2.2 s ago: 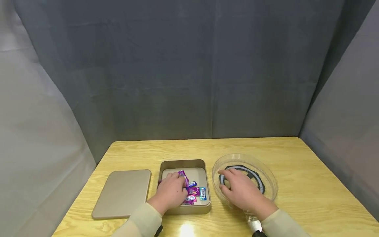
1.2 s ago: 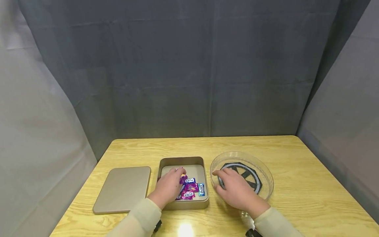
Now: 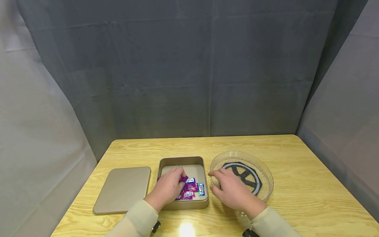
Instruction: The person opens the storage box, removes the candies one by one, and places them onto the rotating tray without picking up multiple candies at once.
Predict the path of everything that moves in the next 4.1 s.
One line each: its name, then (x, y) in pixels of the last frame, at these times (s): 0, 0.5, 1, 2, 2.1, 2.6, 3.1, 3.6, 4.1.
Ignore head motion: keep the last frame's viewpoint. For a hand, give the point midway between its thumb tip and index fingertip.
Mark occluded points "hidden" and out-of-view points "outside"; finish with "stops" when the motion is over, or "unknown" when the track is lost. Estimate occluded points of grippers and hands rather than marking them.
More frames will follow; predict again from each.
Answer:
purple wrapped candy: (184, 178) (193, 180) (200, 182) (209, 180) (210, 181) (221, 177) (230, 182) (230, 183) hidden
left hand: (190, 179) (199, 180) (205, 182) (206, 182) (205, 182) (203, 185) (199, 185) (194, 187) (193, 191)
right hand: (214, 178) (209, 180) (206, 181) (216, 181) (217, 181) (228, 179) (236, 182) (237, 180) (228, 177)

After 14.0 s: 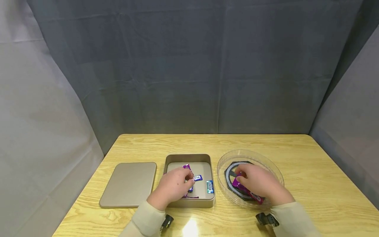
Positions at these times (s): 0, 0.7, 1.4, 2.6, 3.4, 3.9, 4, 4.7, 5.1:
blue wrapped candy with white label: (191, 189) (190, 186) (189, 183) (211, 185) (229, 172) (249, 175) (248, 175) (245, 174) (244, 173)
left hand: (199, 179) (199, 186) (195, 182) (213, 184) (213, 184) (212, 184) (211, 184) (204, 179) (196, 178)
right hand: (240, 175) (237, 173) (232, 174) (214, 185) (238, 173) (255, 172) (255, 173) (251, 174) (244, 174)

